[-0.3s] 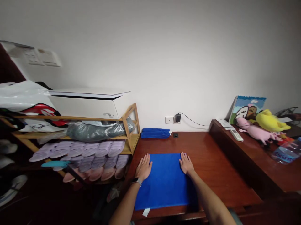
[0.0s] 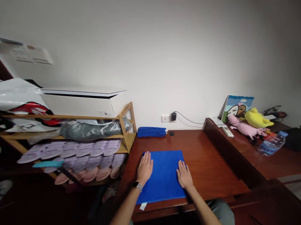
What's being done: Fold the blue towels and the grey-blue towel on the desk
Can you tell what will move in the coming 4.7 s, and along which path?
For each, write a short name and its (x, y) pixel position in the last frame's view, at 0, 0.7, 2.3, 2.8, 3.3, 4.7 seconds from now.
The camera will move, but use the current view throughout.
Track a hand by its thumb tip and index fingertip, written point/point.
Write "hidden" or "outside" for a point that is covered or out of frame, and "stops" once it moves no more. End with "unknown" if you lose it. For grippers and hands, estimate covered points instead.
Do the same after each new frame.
blue towel with white tag: (163, 175) (161, 174) (194, 140) stops
blue towel with white tag: (152, 131) (152, 131) (152, 131) (152, 131) (150, 131) (166, 185)
left hand: (154, 162)/(153, 154) (135, 179)/(135, 170) unknown
right hand: (178, 169)/(179, 161) (177, 169)/(178, 161) (193, 145)/(193, 140) (170, 138)/(168, 136) (162, 130)/(160, 129) (170, 184)/(172, 180)

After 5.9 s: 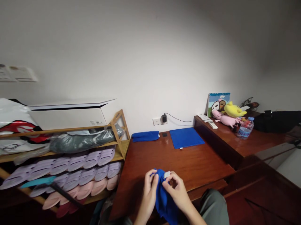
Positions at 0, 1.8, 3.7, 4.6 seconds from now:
blue towel with white tag: (163, 199) (154, 182) (169, 177) (169, 179)
left hand: (156, 176)/(155, 173) (84, 175)/(78, 172) (127, 176)/(130, 176) (126, 159)/(128, 159)
right hand: (164, 181)/(166, 184) (239, 152)/(239, 150) (202, 161)/(200, 158) (196, 154)/(195, 153)

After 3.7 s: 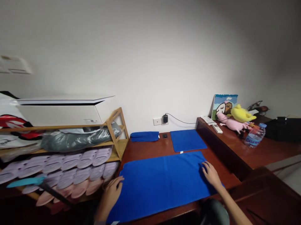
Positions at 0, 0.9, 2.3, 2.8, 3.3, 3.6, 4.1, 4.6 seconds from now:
left hand: (120, 181)/(123, 181) (121, 161)/(123, 160) (127, 172)/(128, 164) (132, 171)/(132, 163) stops
right hand: (202, 168)/(200, 164) (196, 159)/(195, 158) (162, 160)/(161, 153) (164, 162)/(165, 156) (197, 156)/(198, 152) (182, 155)/(182, 149) (169, 163)/(169, 156) (195, 156)/(197, 151)

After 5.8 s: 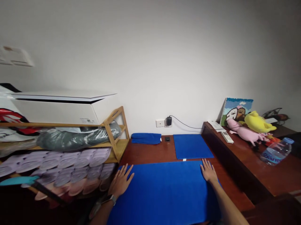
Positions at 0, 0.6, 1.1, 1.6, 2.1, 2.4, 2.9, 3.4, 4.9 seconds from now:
left hand: (133, 174)/(132, 165) (134, 174)/(133, 165) (133, 174)/(132, 165) (133, 173)/(133, 165) (128, 205)/(131, 190) (129, 203)/(131, 188) (127, 200)/(130, 186) (131, 176)/(131, 168) (129, 174)/(128, 165)
right hand: (201, 166)/(203, 159) (152, 169)/(153, 160) (198, 166)/(200, 160) (195, 165)/(196, 158) (133, 202)/(137, 185) (184, 188)/(186, 177) (211, 185)/(212, 177) (152, 173)/(154, 164) (184, 169)/(185, 162)

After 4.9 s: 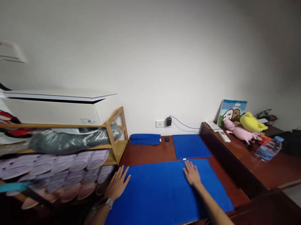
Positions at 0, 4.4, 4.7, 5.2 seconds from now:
blue towel with white tag: (167, 190) (152, 197) (162, 211) (167, 204)
left hand: (129, 176)/(127, 167) (113, 180)/(109, 179) (122, 178)/(114, 177) (129, 179)/(123, 173)
right hand: (184, 169)/(185, 162) (180, 152)/(180, 148) (189, 154)/(187, 150) (199, 158)/(196, 154)

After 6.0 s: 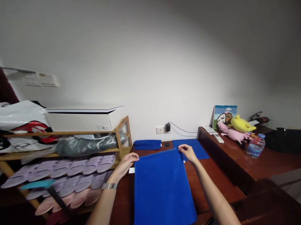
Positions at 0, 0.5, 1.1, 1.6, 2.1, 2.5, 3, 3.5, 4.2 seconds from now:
left hand: (139, 157)/(138, 157) (154, 171)/(155, 165) (138, 187)/(136, 184) (148, 183)/(145, 175) (149, 171)/(149, 165) (161, 171)/(163, 164) (147, 171)/(145, 164) stops
right hand: (177, 146)/(178, 147) (167, 191)/(170, 182) (172, 173)/(171, 166) (174, 172)/(174, 164) (172, 169)/(173, 162) (172, 168)/(173, 161) (169, 168)/(170, 161) (170, 166)/(172, 160) (170, 166)/(172, 160)

